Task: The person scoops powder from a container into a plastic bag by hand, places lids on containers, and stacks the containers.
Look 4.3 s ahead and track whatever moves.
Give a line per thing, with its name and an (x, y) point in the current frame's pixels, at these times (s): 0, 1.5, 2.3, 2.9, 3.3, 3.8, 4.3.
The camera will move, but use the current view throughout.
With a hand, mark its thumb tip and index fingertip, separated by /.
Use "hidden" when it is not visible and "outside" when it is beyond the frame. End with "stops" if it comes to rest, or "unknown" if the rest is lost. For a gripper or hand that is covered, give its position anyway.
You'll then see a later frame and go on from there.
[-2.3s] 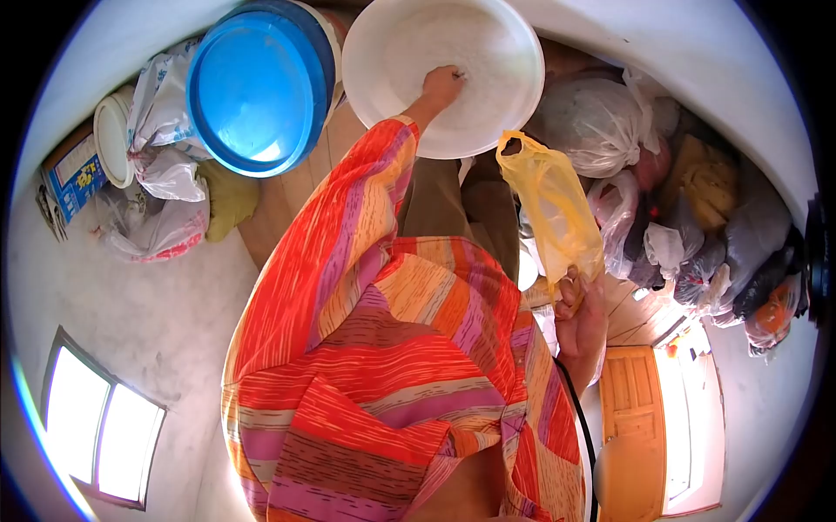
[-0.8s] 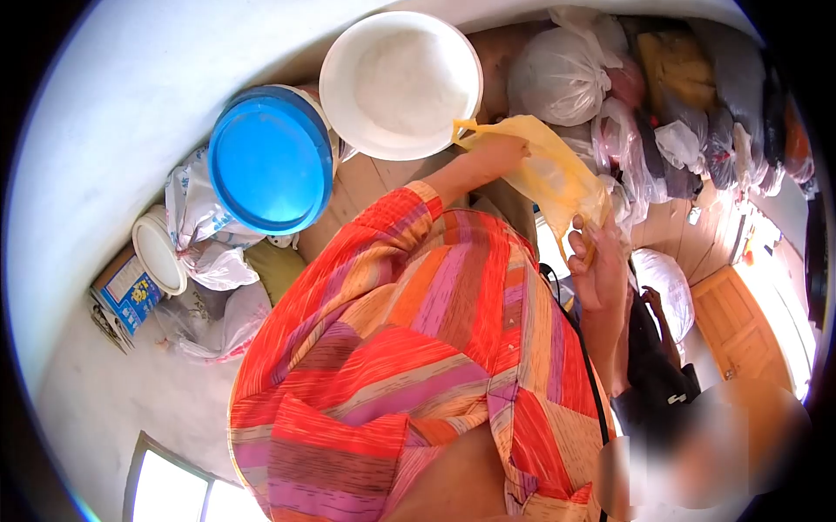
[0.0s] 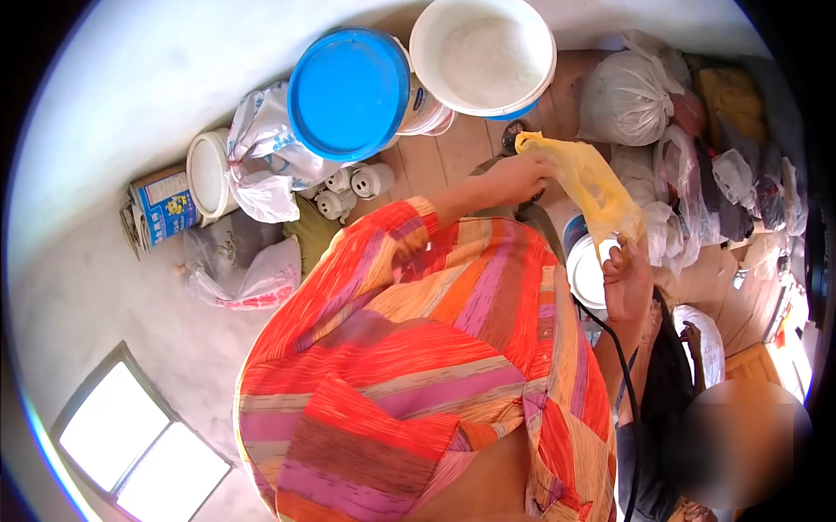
yellow plastic bag: (590, 189) (570, 170) (584, 238) (582, 186) (576, 213) (539, 181) (524, 174)
bright blue bucket lid: (347, 95) (337, 72) (489, 55) stops
dusty dark blue bucket lid: (400, 55) (400, 55) (400, 55) (400, 55) (400, 55) (350, 87) (313, 83)
left hand: (547, 191)/(544, 184) (363, 153)/(358, 130) (492, 128)/(497, 115) (483, 122)/(491, 110) (471, 131)/(480, 119) (403, 113)/(390, 96) (316, 102)/(309, 93)
right hand: (632, 242)/(631, 220) (622, 217)/(619, 208) (645, 265)/(635, 256) (642, 236)/(634, 229) (629, 236)/(629, 225) (588, 197)/(589, 183) (570, 204)/(571, 190)

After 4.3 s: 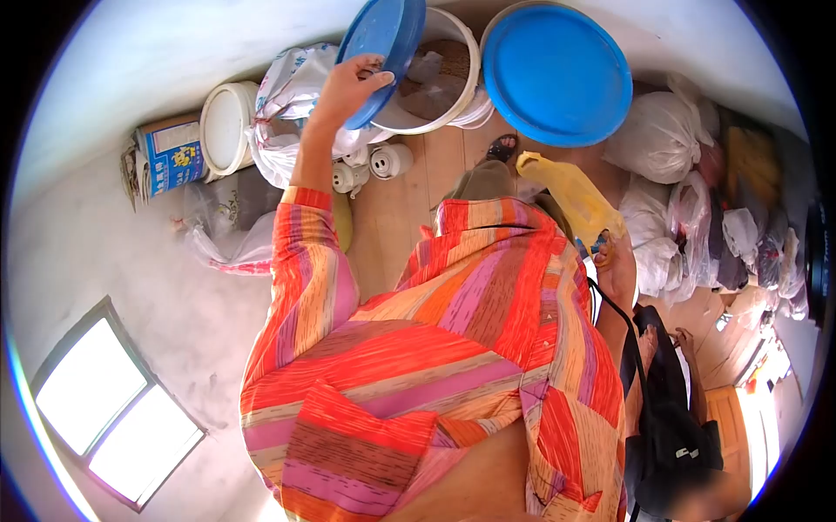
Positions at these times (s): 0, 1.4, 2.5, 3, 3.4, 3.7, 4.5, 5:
yellow plastic bag: (575, 198) (570, 209) (541, 198) (556, 194) (552, 192) (553, 196) (557, 189) (573, 154)
dusty dark blue bucket lid: (381, 55) (313, 90) (352, 64) (392, 69) (410, 66) stops
left hand: (391, 77)/(381, 65) (295, 67)/(306, 68) (316, 73)/(322, 64) (438, 103)/(433, 88) (459, 107)/(457, 90) (501, 127)/(498, 114) (512, 89)/(504, 86) (518, 103)/(512, 94)
right hand: (612, 236)/(613, 222) (616, 232)/(617, 223) (597, 232)/(609, 217) (595, 229)/(607, 214) (598, 234)/(607, 220) (599, 238)/(610, 227) (590, 186)/(600, 180) (596, 124)/(598, 124)

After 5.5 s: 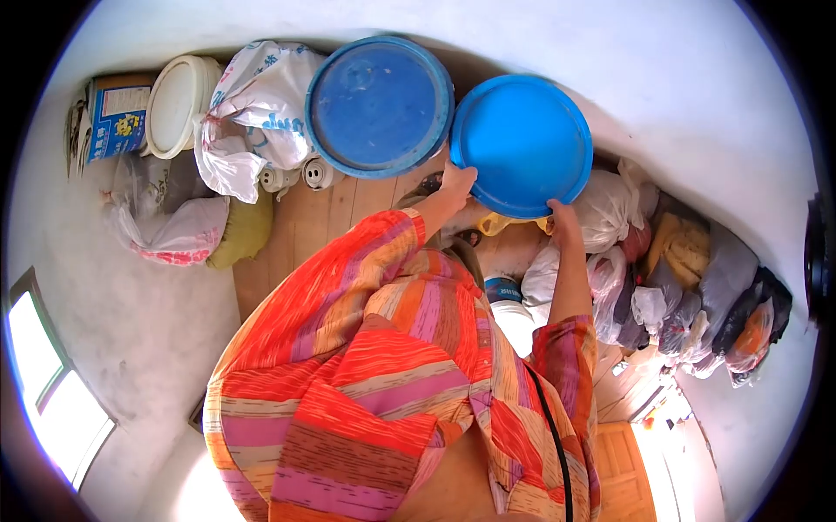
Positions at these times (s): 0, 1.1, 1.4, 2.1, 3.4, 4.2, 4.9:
yellow plastic bag: (503, 224) (492, 221) (497, 225) hidden (451, 224) (455, 222) (440, 248)
bright blue bucket lid: (521, 145) (518, 143) (525, 147) (524, 261) (493, 251) stops
white plastic bucket: hidden hidden hidden (475, 215) (509, 217) (500, 213) hidden
left hand: (472, 176)/(458, 156) (465, 162)/(463, 157) (474, 156)/(471, 150) (494, 230)/(492, 207) (498, 226)/(505, 220) (492, 229)/(491, 218) (502, 224)/(501, 214)
right hand: (549, 201)/(550, 203) (549, 190)/(545, 195) (557, 198)/(558, 208) (504, 318)/(494, 319) (460, 262)/(456, 262) (459, 261)/(453, 260) (421, 256)/(416, 251)

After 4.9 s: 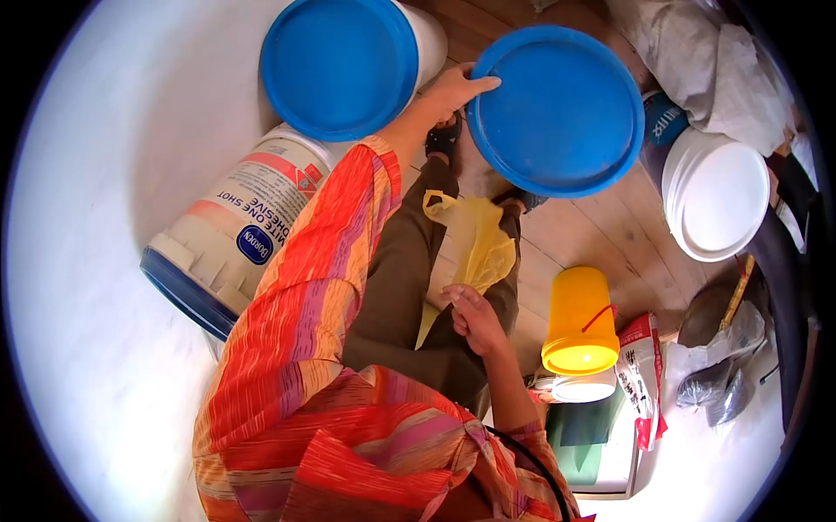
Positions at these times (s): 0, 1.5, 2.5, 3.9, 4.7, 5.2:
yellow plastic bag: (478, 241) (478, 250) (394, 151) (391, 203) (354, 234) (364, 196)
bright blue bucket lid: (555, 111) (343, 91) stops
bright blue bucket lid: (338, 65) (338, 65) (330, 68) (543, 109) stops
left hand: (499, 84)/(488, 73) (402, 105)/(388, 88) (328, 135)/(335, 133) (487, 140)/(465, 116) (287, 69)/(288, 71) (384, 72)/(384, 65)
right hand: (456, 295)/(448, 293) (479, 303)/(471, 294) (400, 167)/(400, 161) (412, 295)/(412, 295) (368, 298)/(371, 303) (378, 266)/(377, 266)

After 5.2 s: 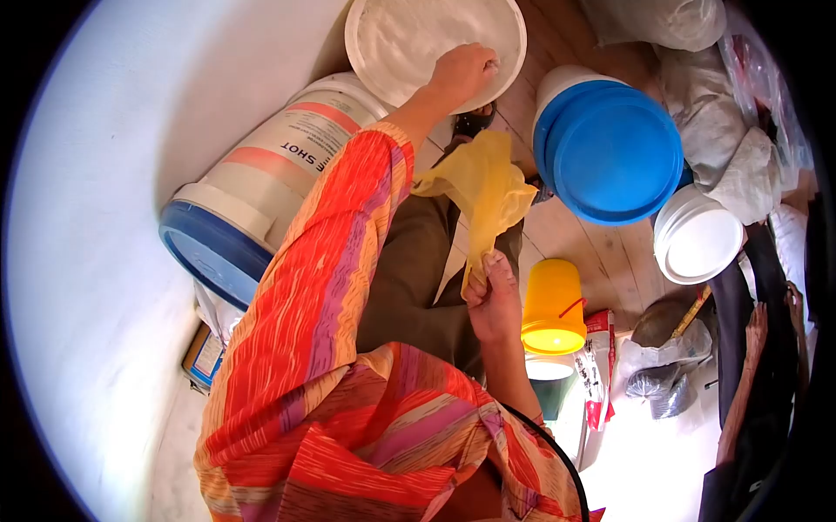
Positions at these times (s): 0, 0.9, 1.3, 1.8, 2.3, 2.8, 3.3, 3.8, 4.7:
yellow plastic bag: (485, 193) (505, 185) (508, 173) (505, 164) (508, 155) (523, 144) (539, 149) (547, 159) (535, 126)
left hand: (493, 71)/(493, 64) (504, 61)/(501, 55) (495, 39)/(489, 35) outside (493, 5)/outside (481, 36)/(481, 36) (549, 170)/(548, 163) (514, 90)/(508, 84) outside
right hand: (490, 257)/(489, 257) (534, 256)/(529, 242) (540, 250)/(532, 234) (547, 245)/(536, 232) (550, 234)/(540, 219) (552, 217)/(561, 175) (529, 227)/(571, 171) (563, 229)/(595, 179) (558, 200)/(585, 157)

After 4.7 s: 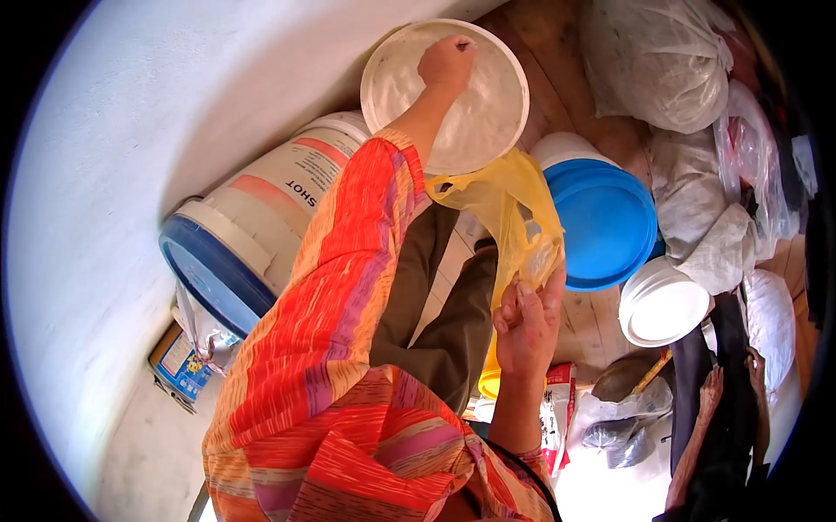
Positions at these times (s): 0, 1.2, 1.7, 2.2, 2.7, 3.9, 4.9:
yellow plastic bag: (517, 214) (513, 208) (513, 209) (522, 217) (516, 229) (486, 261) (490, 246)
left hand: (474, 48)/(469, 47) (461, 38)/(454, 37) (479, 40)/(463, 36) (471, 66)/(464, 63) (514, 215)/(511, 206) (500, 135)/(499, 124) (485, 207)/(483, 203)
right hand: (525, 283)/(557, 244) (522, 277)/(550, 240) (519, 276)/(549, 238) (538, 267)/(561, 229) (514, 279)/(538, 237) (487, 308)/(514, 268) (488, 288)/(515, 249)

